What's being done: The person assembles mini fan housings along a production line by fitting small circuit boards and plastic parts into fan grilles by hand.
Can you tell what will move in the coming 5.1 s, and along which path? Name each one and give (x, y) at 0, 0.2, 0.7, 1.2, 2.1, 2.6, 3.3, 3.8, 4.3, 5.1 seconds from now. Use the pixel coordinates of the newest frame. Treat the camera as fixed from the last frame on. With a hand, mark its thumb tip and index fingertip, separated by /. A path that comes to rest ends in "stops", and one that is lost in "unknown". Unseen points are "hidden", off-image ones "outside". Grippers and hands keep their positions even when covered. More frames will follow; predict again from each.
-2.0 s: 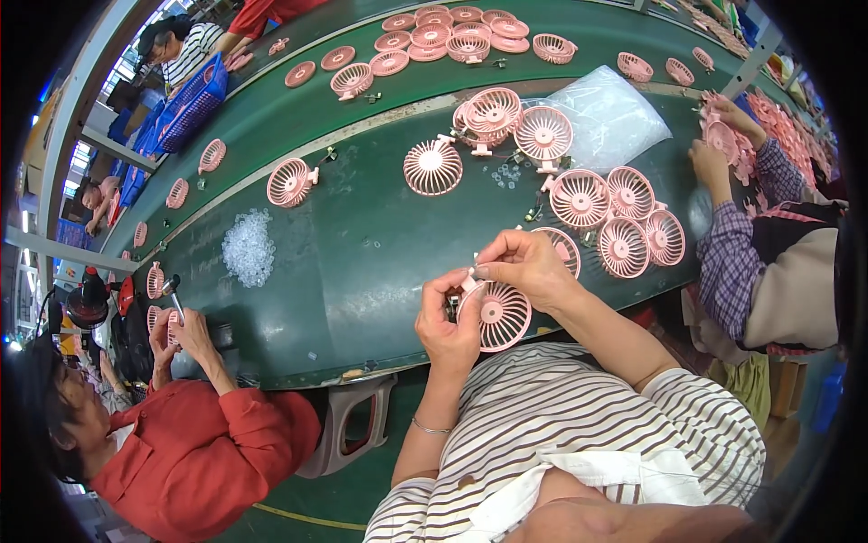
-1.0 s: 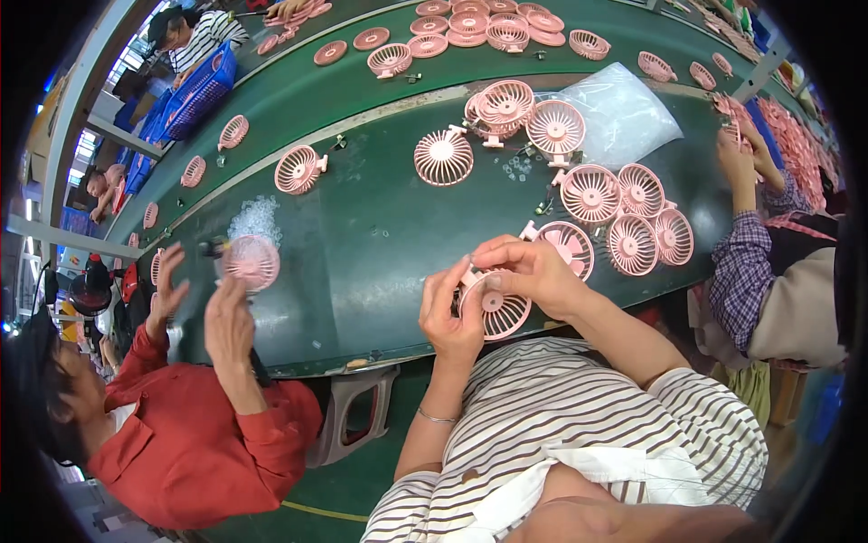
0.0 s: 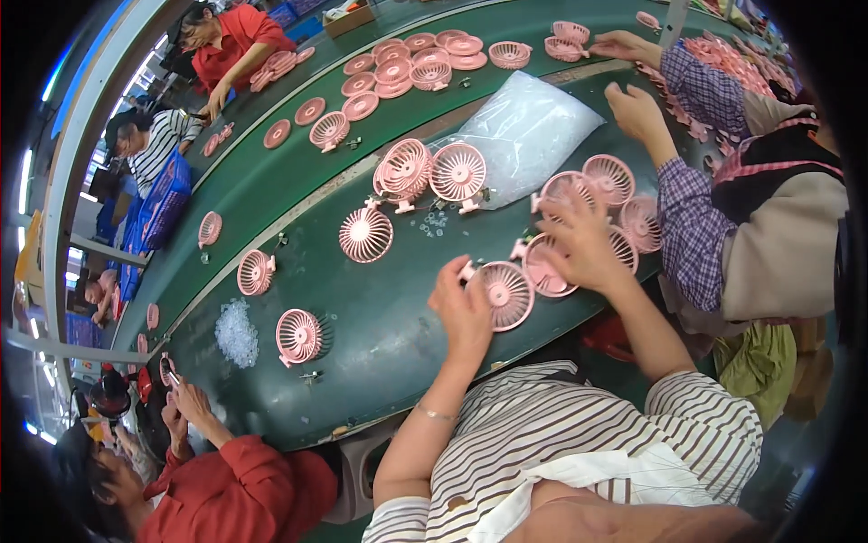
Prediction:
pink fan grille with circuit board: (500, 295) (541, 257) (547, 248) stops
pink fan grille with circuit board: (298, 335) (298, 335) (298, 335) (421, 335) (457, 336) (469, 309) (567, 181) stops
pink fan grille with circuit board: hidden hidden hidden hidden (309, 288) (309, 288) (324, 291) (424, 314) (454, 319) (462, 331)
pink fan grille with blades: (549, 265) (581, 225) stops
pink fan grille with circuit board: (567, 198) (594, 167) (589, 158) stops
pink fan grille with circuit board: (614, 252) (638, 221) (616, 209) stops
pink fan grille with circuit board: (608, 181) (623, 153) (623, 148) (623, 148) hidden hidden hidden hidden hidden hidden
pink fan grille with circuit board: (643, 224) (639, 215) (627, 183) (627, 183) (627, 183) (627, 183) (627, 183) (627, 183) hidden hidden
left hand: (478, 276)/(465, 259) (519, 240)/(502, 224) (285, 339)/(271, 345) (402, 317)/(389, 308) (440, 316)/(421, 306) (450, 291)/(431, 284) (309, 298)/(305, 308) (407, 360)/(427, 365) (468, 303)/(477, 294) (430, 314)/(415, 297)
right hand: (544, 252)/(546, 224) (574, 205)/(571, 187) (480, 224)/(484, 220) (481, 233)/(479, 230) (443, 297)/(440, 292) (491, 281)/(490, 271) (503, 241)/(501, 234) (464, 282)/(461, 275) (497, 252)/(496, 244) (454, 292)/(451, 283)

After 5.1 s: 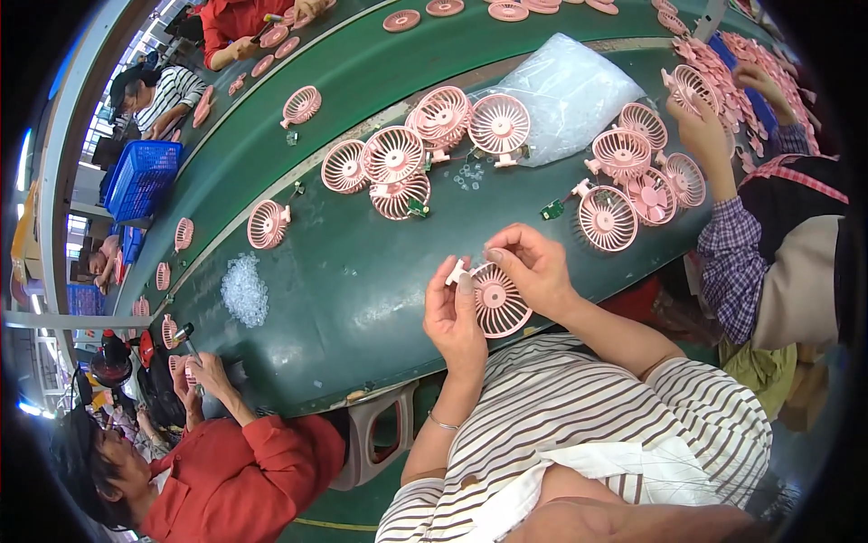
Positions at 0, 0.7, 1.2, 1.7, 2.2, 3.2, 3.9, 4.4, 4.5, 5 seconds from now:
pink fan grille with circuit board: (495, 299) (503, 302) (492, 307) (521, 277) (547, 211) stops
pink fan grille with circuit board: (346, 166) (346, 166) (346, 166) (346, 166) (343, 165) (455, 327) (472, 327) (485, 325) (478, 320) (475, 319)
left hand: (465, 279)/(449, 259) (485, 283)/(464, 268) (475, 282)/(454, 266) (491, 270)/(476, 245) (364, 165)/(343, 173) (437, 319)/(401, 304) (450, 306)/(436, 286) (458, 302)/(444, 278) (450, 300)/(443, 278) (451, 295)/(443, 279)
right hand: (492, 256)/(490, 246) (484, 257)/(482, 255) (491, 279)/(476, 266) (530, 249)/(511, 234) (550, 190)/(549, 174) (376, 274)/(366, 261) (465, 257)/(461, 250) (471, 270)/(468, 261) (472, 267)/(468, 257) (467, 273)/(463, 265)

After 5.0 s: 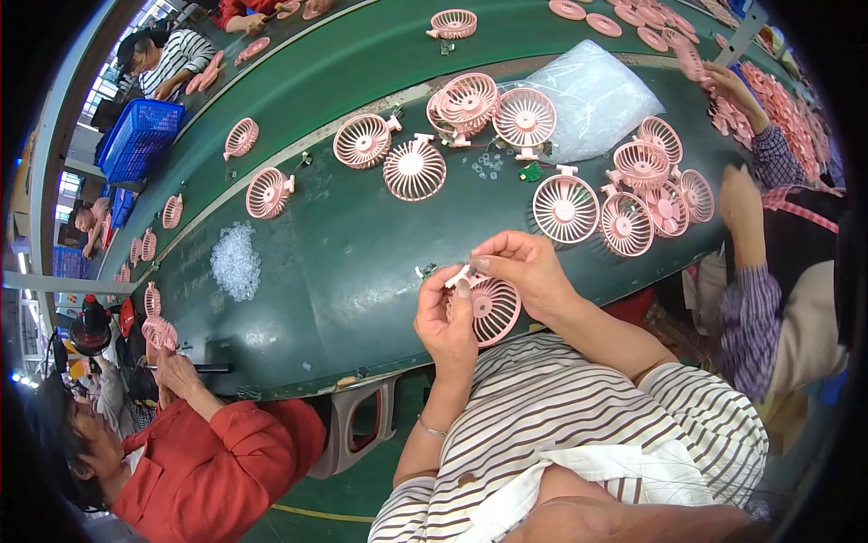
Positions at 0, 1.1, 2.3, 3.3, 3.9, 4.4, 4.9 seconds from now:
pink fan grille with circuit board: (486, 308) (478, 310) (517, 298) (636, 172) (626, 189) stops
pink fan grille with circuit board: (414, 170) (414, 170) (414, 170) (399, 191) (480, 288) (490, 298) (484, 296)
pink fan grille with circuit board: (362, 140) (362, 140) (362, 140) (337, 186) (320, 230) stops
left hand: (461, 283)/(454, 265) (463, 283)/(453, 273) (472, 265)/(468, 257) (421, 198)/(391, 166) (431, 283)/(417, 253) (464, 284)/(451, 256) (462, 270)/(454, 249)
right hand: (481, 261)/(477, 252) (480, 262)/(475, 257) (509, 269)/(491, 249) (641, 153)/(654, 130) (502, 261)/(480, 235) (507, 271)/(488, 251) (507, 267)/(489, 251)

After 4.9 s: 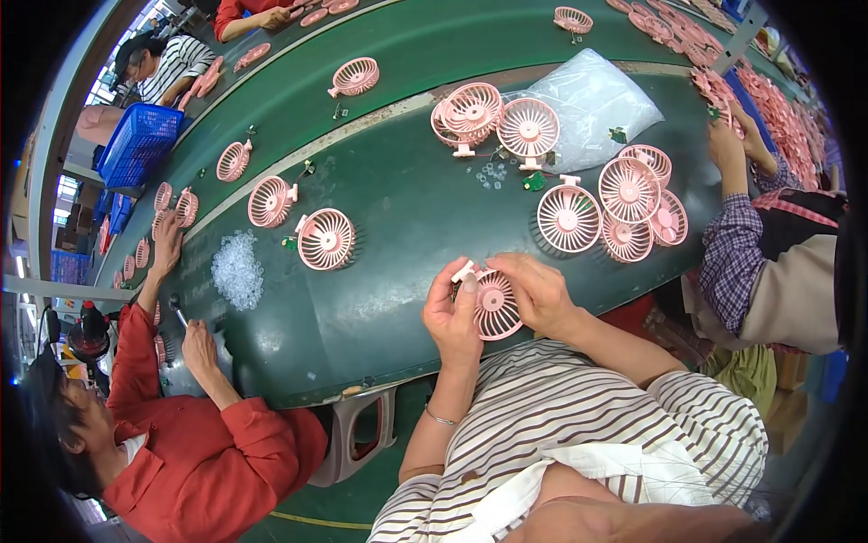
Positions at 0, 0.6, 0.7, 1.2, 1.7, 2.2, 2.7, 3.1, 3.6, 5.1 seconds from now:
pink fan grille with circuit board: (491, 304) (492, 304) (493, 304) (483, 307) (487, 307) (486, 307) (482, 306) (479, 311) (482, 312) (652, 196)
pink fan grille with circuit board: (325, 239) (325, 239) (325, 239) (325, 239) (325, 239) (325, 239) (325, 239) (325, 239) (325, 239) (435, 299)
left hand: (469, 278)/(461, 258) (469, 277)/(457, 262) (468, 276)/(453, 261) (467, 278)/(454, 269) (475, 281)/(454, 273) (475, 282)/(453, 273) (475, 281)/(454, 271) (445, 286)/(443, 273) (430, 286)/(450, 280) (406, 278)/(387, 254)
right hand: (513, 275)/(496, 260) (511, 227)/(501, 215) (502, 188)/(492, 179) (470, 203)/(467, 195) (474, 260)/(468, 252) (477, 258)/(471, 253) (487, 269)/(472, 255) (497, 293)/(472, 280) (481, 294)/(465, 282) (670, 177)/(677, 180)

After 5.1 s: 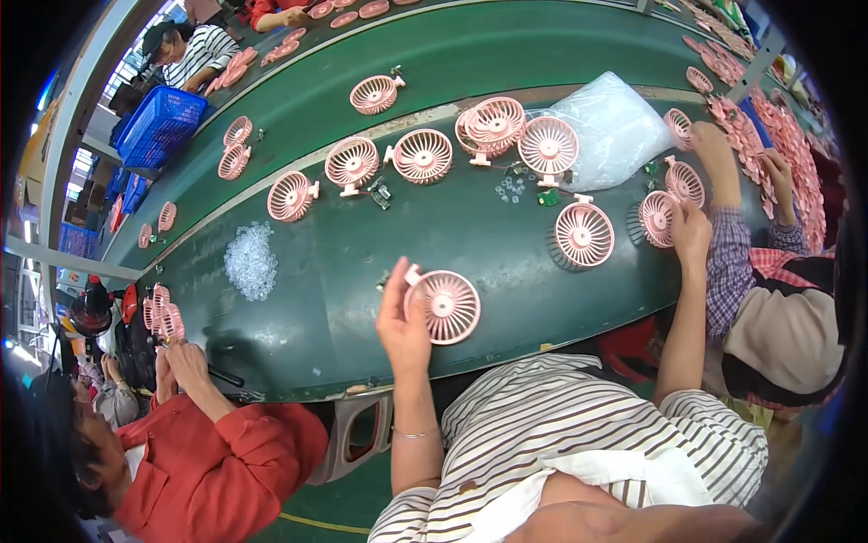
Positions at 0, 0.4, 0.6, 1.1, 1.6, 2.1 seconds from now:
pink fan grille with circuit board: (445, 307) (478, 316) (476, 314) (472, 318) (483, 320) (480, 320)
left hand: (418, 284)/(402, 259) (460, 291)/(445, 272) (457, 291)/(441, 274) (454, 294)/(440, 277) (469, 300)/(452, 285) (470, 301)/(446, 285)
right hand: (679, 201)/(685, 204) (537, 194)/(535, 182) (504, 189)/(506, 182) (491, 212)/(493, 210) (469, 274)/(466, 272) (470, 281)/(464, 275)

